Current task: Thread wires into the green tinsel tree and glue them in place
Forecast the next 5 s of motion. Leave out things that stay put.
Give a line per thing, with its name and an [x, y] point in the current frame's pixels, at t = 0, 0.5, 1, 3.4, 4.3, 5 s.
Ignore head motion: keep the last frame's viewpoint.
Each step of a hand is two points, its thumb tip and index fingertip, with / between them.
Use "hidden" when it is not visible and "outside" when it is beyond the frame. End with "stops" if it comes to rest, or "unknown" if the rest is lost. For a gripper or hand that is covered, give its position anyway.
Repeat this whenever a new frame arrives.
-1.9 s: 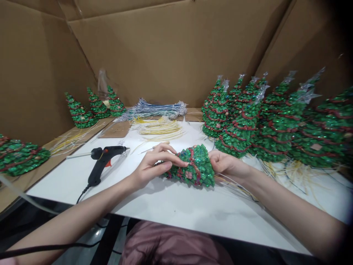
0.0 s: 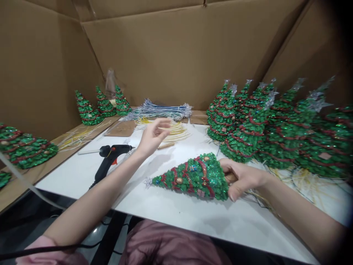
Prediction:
green Christmas tree with red garland: [194, 177] [196, 176] [195, 175] [196, 175] hidden [200, 172]
left hand: [171, 131]/[170, 122] [164, 140]/[165, 141] [163, 134]/[164, 135] [187, 163]/[188, 163] [187, 168]/[187, 171] [190, 167]/[190, 170]
right hand: [235, 201]/[216, 184] [217, 164]/[215, 177] [220, 179]/[221, 180] [224, 207]/[223, 181] unknown

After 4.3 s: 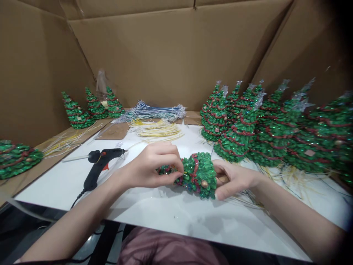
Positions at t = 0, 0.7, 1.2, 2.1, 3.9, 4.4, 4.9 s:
yellow and white wire: [138, 144] [141, 145] [142, 146] [139, 155] [166, 170] [169, 170] [173, 170]
left hand: [181, 172]/[181, 175] [183, 171]/[183, 174] [181, 173]/[183, 177] [179, 174]/[187, 172] [181, 173]/[174, 177] [185, 172]/[173, 178] [171, 169]/[164, 171]

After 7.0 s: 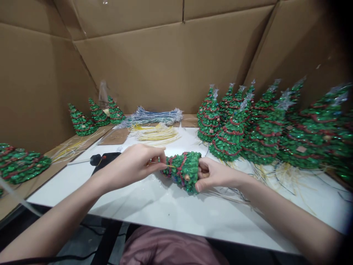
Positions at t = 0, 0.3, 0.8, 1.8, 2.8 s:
left hand: [166, 166]/[163, 167] [170, 165]/[165, 169] [175, 165]/[167, 169] [172, 162]/[162, 168] [170, 164]/[165, 168]

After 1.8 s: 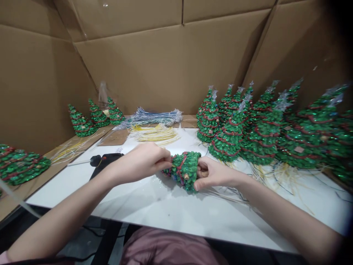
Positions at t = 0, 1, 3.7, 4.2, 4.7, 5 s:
left hand: [172, 163]/[163, 169] [170, 165]/[165, 169] [169, 166]/[171, 168] [167, 168]/[168, 167] [168, 167]/[164, 171] [167, 168]/[163, 172]

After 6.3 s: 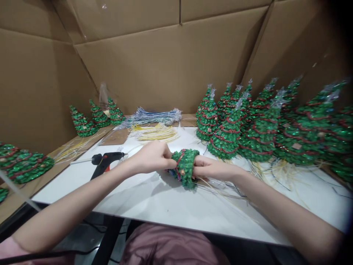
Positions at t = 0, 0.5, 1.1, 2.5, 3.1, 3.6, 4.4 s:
green Christmas tree with red garland: [183, 167] [182, 167] [182, 166] [176, 166] stops
black hot glue gun: [104, 163] [104, 163] [104, 163] [103, 164] [122, 182] [142, 189] [147, 190]
yellow and white wire: [174, 161] [171, 164] [233, 188] [219, 213] [211, 217] stops
left hand: [172, 164]/[161, 168] [169, 165]/[162, 167] [170, 163]/[171, 165] [112, 169]/[109, 169] [137, 184]/[134, 184] [151, 189]/[145, 187] [140, 190]/[144, 189]
right hand: [188, 175]/[191, 180] [188, 174]/[190, 178] [195, 170]/[193, 172] [182, 183]/[189, 179] [178, 179]/[189, 177] stops

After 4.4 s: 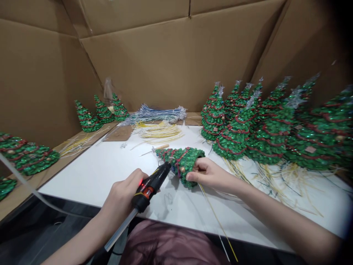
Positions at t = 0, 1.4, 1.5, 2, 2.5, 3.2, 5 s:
yellow and white wire: [216, 217] [215, 217] [215, 217] [216, 217] [215, 217] [216, 217] [233, 207]
right hand: [183, 179]/[194, 177] [182, 178]/[189, 178] [182, 178]/[191, 178] [182, 178]/[193, 178] [182, 179]/[187, 177] [182, 179]/[191, 178] [194, 177]/[204, 173]

